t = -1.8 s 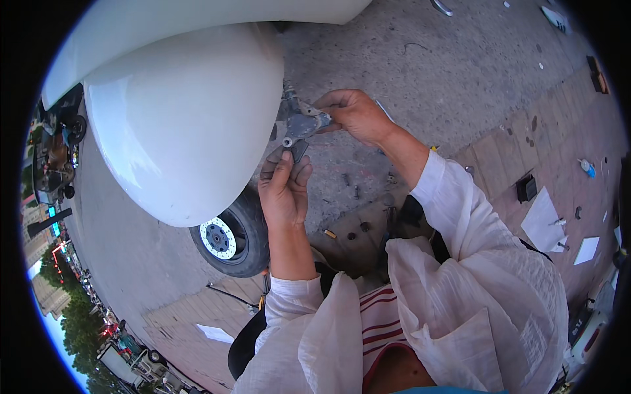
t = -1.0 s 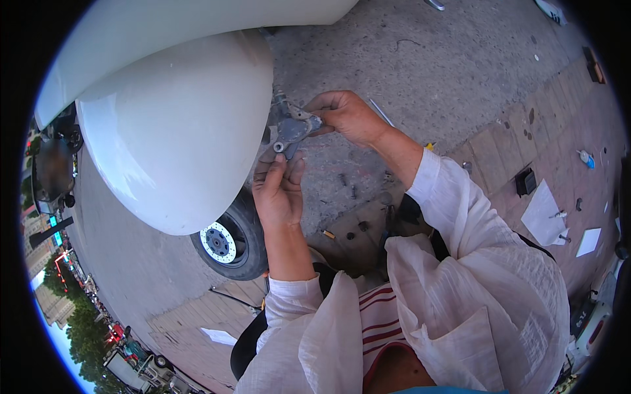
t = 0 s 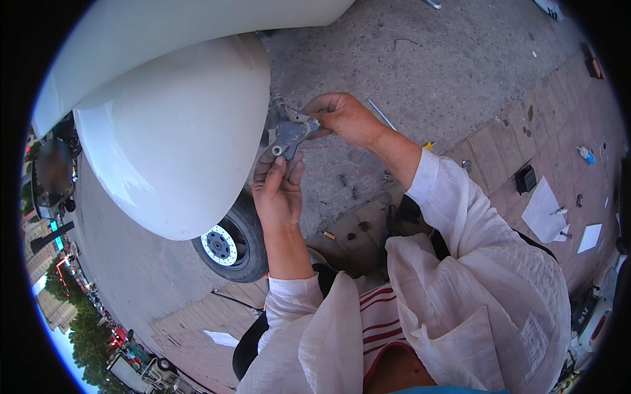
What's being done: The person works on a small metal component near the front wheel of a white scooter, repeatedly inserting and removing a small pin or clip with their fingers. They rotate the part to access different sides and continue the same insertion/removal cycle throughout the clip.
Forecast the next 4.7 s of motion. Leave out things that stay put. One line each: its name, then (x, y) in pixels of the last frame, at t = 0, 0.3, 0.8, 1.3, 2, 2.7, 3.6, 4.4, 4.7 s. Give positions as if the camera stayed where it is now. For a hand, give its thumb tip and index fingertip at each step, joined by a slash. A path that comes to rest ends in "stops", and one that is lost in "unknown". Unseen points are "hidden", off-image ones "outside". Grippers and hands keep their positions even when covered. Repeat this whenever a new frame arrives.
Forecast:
gray metal brake caliper: (290, 131) (291, 131) (290, 131) (291, 132) (290, 133) (287, 133) (299, 120) stops
left hand: (278, 161)/(275, 148) (276, 156)/(276, 143) (280, 154)/(272, 137) (298, 152)/(275, 137) (296, 155)/(273, 144) (267, 152)/(265, 128) (261, 118)/(278, 99) (283, 133)/(289, 106) (285, 128)/(291, 102)
right hand: (310, 117)/(300, 115) (309, 117)/(301, 117) (310, 117)/(300, 118) (309, 119)/(300, 119) (309, 123)/(299, 122) (306, 122)/(297, 120) (310, 145)/(314, 94) (311, 143)/(309, 104) (310, 140)/(309, 101)

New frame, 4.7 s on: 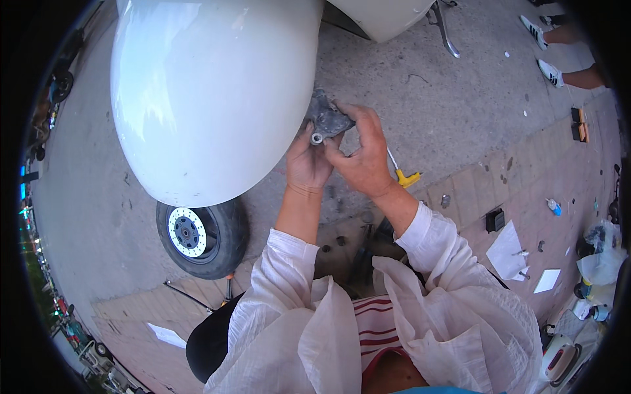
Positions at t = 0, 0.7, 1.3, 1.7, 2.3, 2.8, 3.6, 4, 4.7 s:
gray metal brake caliper: (327, 118) (327, 120) (323, 122) (321, 122) (304, 132) (296, 134) (293, 134) stops
shiny metal spring clip: hidden hidden hidden hidden (321, 122) (306, 129) (307, 126) (306, 131) (293, 137)
left hand: (308, 124)/(317, 102) (306, 123)/(318, 103) (308, 135)/(315, 110) (310, 133)/(311, 111) (288, 142)/(296, 109) (267, 136)/(295, 107) (267, 122)/(280, 107) (262, 119)/(278, 110) (259, 121)/(283, 111)
right hand: (332, 141)/(344, 105) (331, 141)/(348, 112) (324, 144)/(350, 116) (322, 143)/(350, 125) (320, 145)/(316, 138) (330, 125)/(328, 116) (315, 127)/(319, 130) (311, 126)/(314, 134) (313, 128)/(311, 139)

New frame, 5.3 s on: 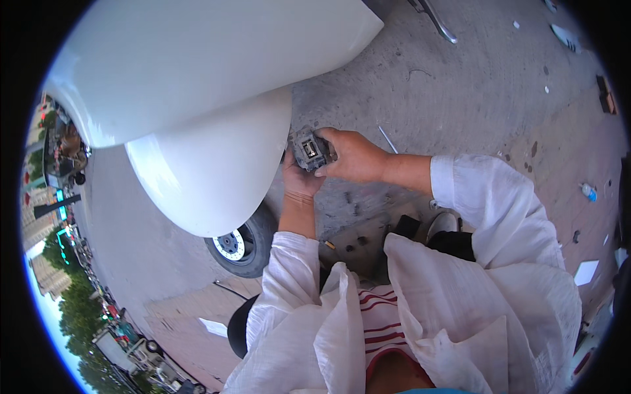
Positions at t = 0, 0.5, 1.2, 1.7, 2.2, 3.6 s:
shiny metal spring clip: (310, 149) (310, 148) (306, 148) (312, 139) hidden (324, 138)
right hand: (323, 175)/(319, 140) (318, 175)/(319, 142) (315, 147)/(318, 134) (317, 144)/(325, 139) (311, 149)/(322, 147) (322, 165)/(326, 136)

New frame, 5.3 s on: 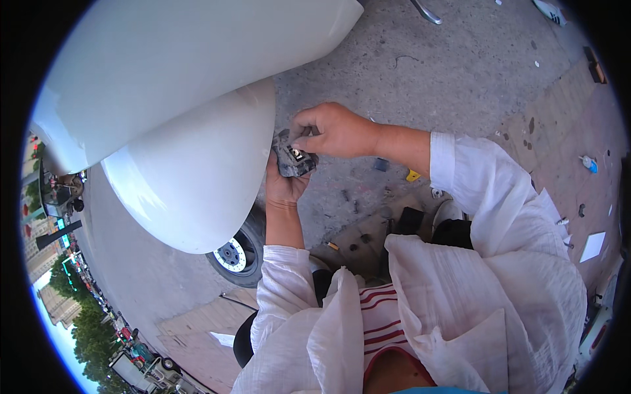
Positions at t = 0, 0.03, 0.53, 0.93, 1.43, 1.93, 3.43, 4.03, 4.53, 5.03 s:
shiny metal spring clip: (297, 153) (297, 153) (307, 145) (303, 146) (299, 150) hidden hidden hidden hidden hidden
left hand: (264, 148)/(293, 132) (264, 147)/(292, 132) (271, 144)/(285, 132) (272, 144)/(281, 132) (267, 145)/(279, 134) (271, 147)/(281, 134) (298, 181)/(288, 151) (302, 177)/(280, 167) (303, 171)/(278, 162) (292, 177)/(269, 167)
right hand: (299, 146)/(297, 139) (299, 148)/(296, 141) (301, 140)/(309, 135) (298, 142)/(307, 139) (295, 143)/(303, 144) (291, 131)/(300, 128) (317, 162)/(305, 133) (311, 166)/(303, 138) (306, 165)/(298, 143) (301, 142)/(299, 146)

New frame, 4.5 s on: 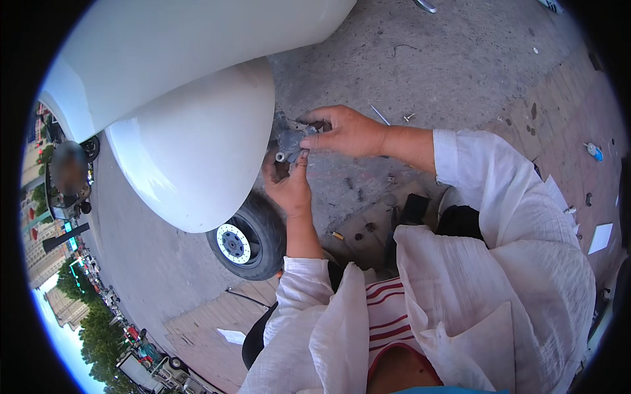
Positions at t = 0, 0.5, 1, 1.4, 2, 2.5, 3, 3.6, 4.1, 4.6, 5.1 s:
dark gray brake pad: hidden hidden hidden hidden (284, 165) (279, 173) (282, 175) (288, 169) (285, 165) (291, 161) (295, 158)
left hand: (304, 154)/(279, 146) (293, 160)/(271, 151) (282, 166)/(261, 156) (285, 165)/(267, 157) (283, 164)/(271, 150) (277, 177)/(272, 163) (279, 177)/(279, 161) (288, 174)/(286, 162) (279, 170)/(279, 159) (283, 165)/(282, 162) (286, 164)/(281, 159)
right hand: (305, 145)/(298, 126) (301, 124)/(299, 130) (292, 136)/(299, 139) (294, 135)/(299, 137) (295, 135)/(295, 140) (299, 130)/(298, 138) (300, 128)/(297, 138) (300, 128)/(298, 137) (303, 124)/(303, 132) (304, 124)/(301, 131) (284, 119)/(290, 141)

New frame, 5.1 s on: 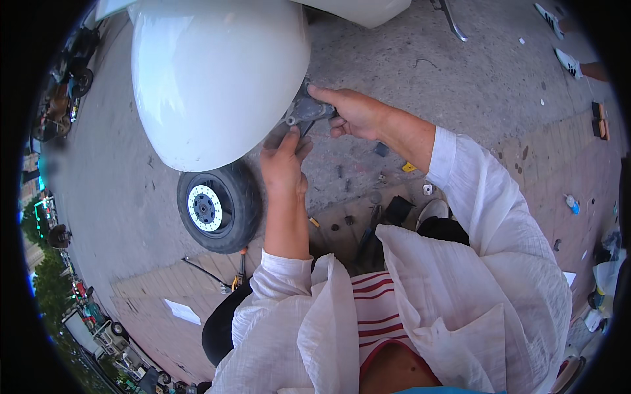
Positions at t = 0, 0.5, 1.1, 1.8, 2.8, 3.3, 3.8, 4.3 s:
left hand: (294, 131)/(289, 126) (305, 135)/(290, 117) (301, 130)/(285, 110) (303, 131)/(288, 111) (299, 131)/(285, 109) (302, 130)/(284, 108) (306, 126)/(286, 108) (304, 129)/(294, 111)

